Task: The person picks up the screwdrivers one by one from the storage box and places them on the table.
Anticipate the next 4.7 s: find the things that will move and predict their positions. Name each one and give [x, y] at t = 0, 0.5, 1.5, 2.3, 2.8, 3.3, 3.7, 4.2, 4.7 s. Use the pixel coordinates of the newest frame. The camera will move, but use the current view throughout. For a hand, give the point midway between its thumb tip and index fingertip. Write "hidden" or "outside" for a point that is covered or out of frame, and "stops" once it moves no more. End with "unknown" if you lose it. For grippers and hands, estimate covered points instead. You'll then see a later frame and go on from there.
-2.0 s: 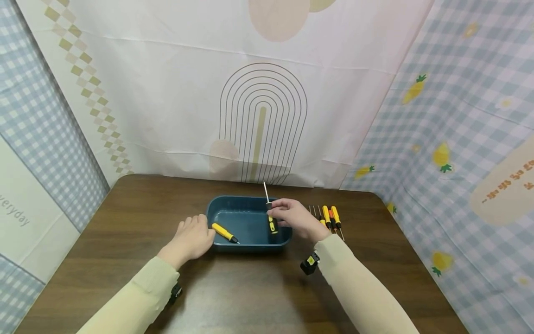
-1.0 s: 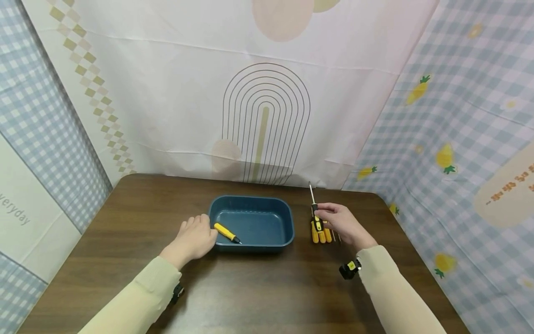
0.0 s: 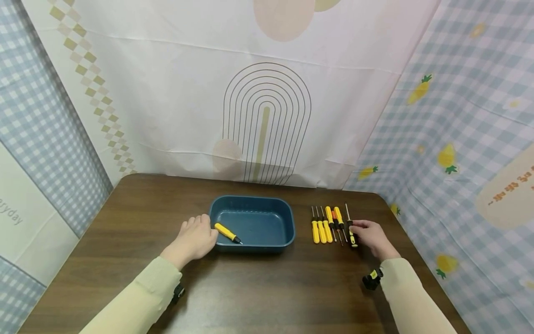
right hand: [352, 224] [352, 227] [352, 226] [352, 226] [352, 226] [352, 226] [355, 224] [351, 210] [322, 198]

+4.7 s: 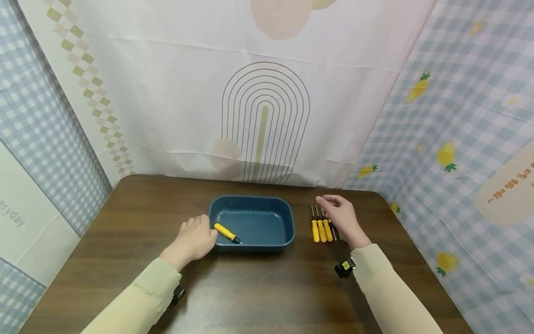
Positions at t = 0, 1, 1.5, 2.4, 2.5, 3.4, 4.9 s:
yellow handled screwdriver: [232, 237] [232, 237] [232, 237] [243, 230] [247, 229] [249, 229] [273, 208]
right hand: [322, 197] [264, 205] [240, 220] [244, 229] [247, 228] [251, 232] [274, 207]

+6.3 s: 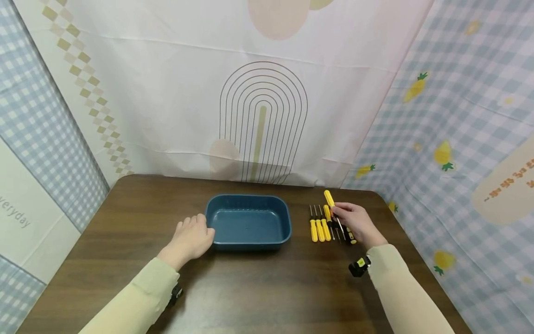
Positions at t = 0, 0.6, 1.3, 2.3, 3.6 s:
yellow handled screwdriver: [335, 212] [353, 220] stops
right hand: [335, 205] [354, 215] [354, 223] stops

